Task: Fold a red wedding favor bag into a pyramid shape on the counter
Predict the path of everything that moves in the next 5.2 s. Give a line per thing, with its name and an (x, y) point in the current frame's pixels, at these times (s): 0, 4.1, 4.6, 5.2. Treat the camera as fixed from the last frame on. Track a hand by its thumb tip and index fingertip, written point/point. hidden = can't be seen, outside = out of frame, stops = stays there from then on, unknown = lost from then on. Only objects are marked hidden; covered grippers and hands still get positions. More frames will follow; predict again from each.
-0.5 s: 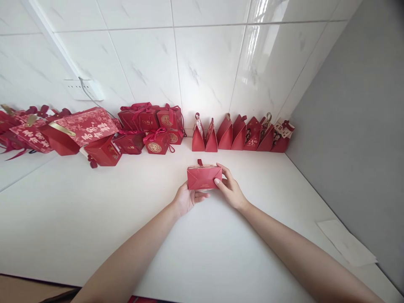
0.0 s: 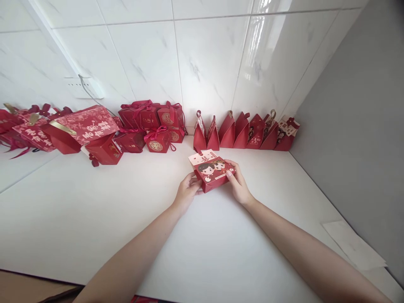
right hand: (228, 172)/(225, 161) (214, 190)/(211, 182) (214, 190)/(211, 182) (213, 191)/(208, 183)

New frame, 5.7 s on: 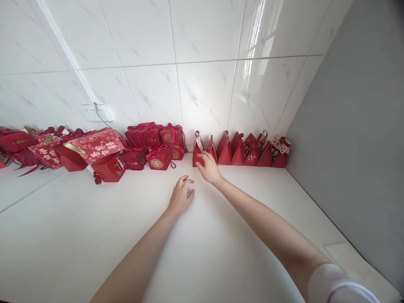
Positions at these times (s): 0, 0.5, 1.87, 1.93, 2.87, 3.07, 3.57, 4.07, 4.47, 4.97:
red favor bag with white wedding card, window and loop strap: (198, 151) (196, 153) (204, 221) (199, 221) (206, 202) (209, 187) (207, 185) (215, 178) (217, 179) (215, 184)
left hand: (192, 190)/(194, 183) (192, 190)/(194, 183) (194, 186)/(200, 191) (193, 185)/(199, 190) unknown
right hand: (199, 163)/(198, 156) (198, 155)/(199, 157) (220, 208)/(207, 196) (218, 209)/(206, 197) (216, 215)/(211, 186) (217, 198)/(214, 181) (216, 213)/(218, 175) (226, 184)/(218, 182) (217, 194)/(218, 184) (225, 191)/(223, 182)

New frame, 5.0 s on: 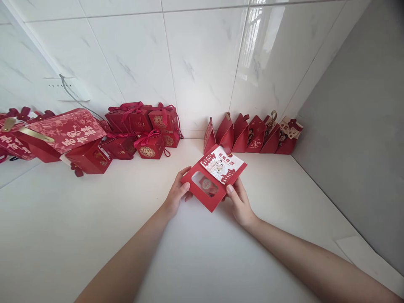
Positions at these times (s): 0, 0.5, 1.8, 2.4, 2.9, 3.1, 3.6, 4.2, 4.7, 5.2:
red favor bag with white wedding card, window and loop strap: (214, 177) (191, 168) (205, 169) (207, 192) (208, 189) (205, 188) (210, 188) (210, 188) (209, 187) (213, 190)
left hand: (190, 183)/(196, 173) (196, 186)/(206, 183) (180, 177)/(195, 189) (200, 195)/(200, 179) (201, 188)/(200, 179) (203, 189)/(200, 178) (203, 189)/(200, 179) (203, 189)/(201, 178) (202, 189)/(201, 179) (203, 193)/(201, 180)
right hand: (226, 185)/(224, 174) (242, 169)/(228, 172) (224, 183)/(216, 172) (218, 195)/(217, 185) (216, 180)/(208, 171) (206, 177)/(198, 170) (222, 177)/(210, 169) (223, 185)/(214, 174) (223, 185)/(211, 175) (218, 178)/(218, 174)

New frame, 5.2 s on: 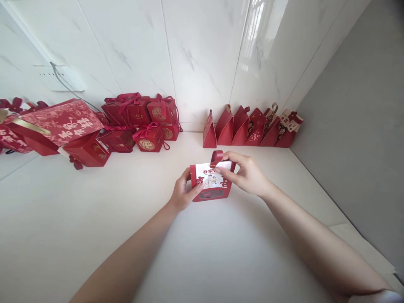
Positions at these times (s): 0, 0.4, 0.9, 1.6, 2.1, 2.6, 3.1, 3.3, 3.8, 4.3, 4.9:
red favor bag with white wedding card, window and loop strap: (212, 181) (215, 186) stops
left hand: (203, 184)/(200, 172) (214, 169)/(212, 167) (212, 168)/(209, 171) (211, 169)/(207, 174) (209, 168)/(208, 171) (208, 170)/(209, 174) (217, 175)/(216, 177) (217, 174)/(210, 181) (217, 175)/(213, 180) (218, 175)/(214, 176) (215, 172)/(205, 179)
right hand: (217, 170)/(217, 165) (221, 171)/(222, 173) (218, 173)/(222, 171) (222, 170)/(228, 178) (223, 170)/(220, 170) (223, 174)/(220, 176) (222, 168)/(222, 167) (221, 167)/(219, 170) (220, 166)/(220, 168) stops

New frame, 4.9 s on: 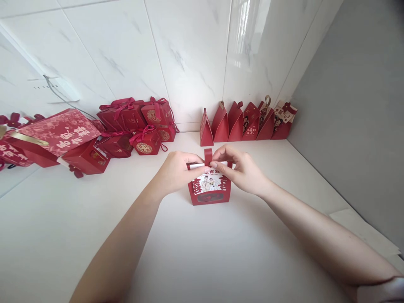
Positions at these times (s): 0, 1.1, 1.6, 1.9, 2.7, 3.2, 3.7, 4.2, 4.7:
red favor bag with white wedding card, window and loop strap: (210, 184) (211, 185) (204, 163) (202, 162) (212, 171) (202, 165) (203, 166) (203, 164) (199, 162)
left hand: (210, 168)/(201, 176) (205, 169)/(205, 175) (198, 162)/(197, 154) (192, 162)/(194, 155) (190, 159)/(196, 157) (205, 178)/(190, 151) (202, 177)/(200, 153) (202, 174)/(194, 150) unknown
right hand: (212, 163)/(216, 162) (215, 169)/(216, 170) (208, 171)/(211, 154) (213, 166)/(210, 153) (220, 159)/(216, 159) (213, 175)/(209, 160) (207, 181)/(206, 153) (207, 176)/(205, 153) (207, 181)/(205, 154)

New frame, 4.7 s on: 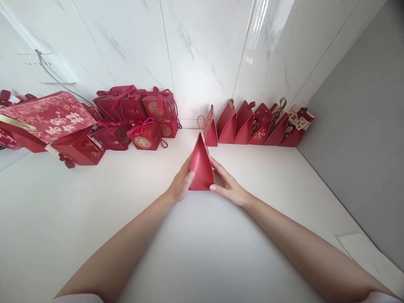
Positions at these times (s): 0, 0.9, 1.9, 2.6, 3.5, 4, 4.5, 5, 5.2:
red favor bag with white wedding card, window and loop strap: (201, 166) (210, 160) (208, 158) (206, 158) (197, 153) (198, 165) (197, 166) (200, 160) (199, 162)
right hand: (209, 188)/(208, 157) (210, 179)/(208, 175) (223, 167)/(207, 166) (217, 169)/(212, 156) (219, 172)/(215, 165) (210, 178)/(215, 180) (210, 181)/(215, 187) (214, 174)/(219, 173) (211, 180)/(218, 180)

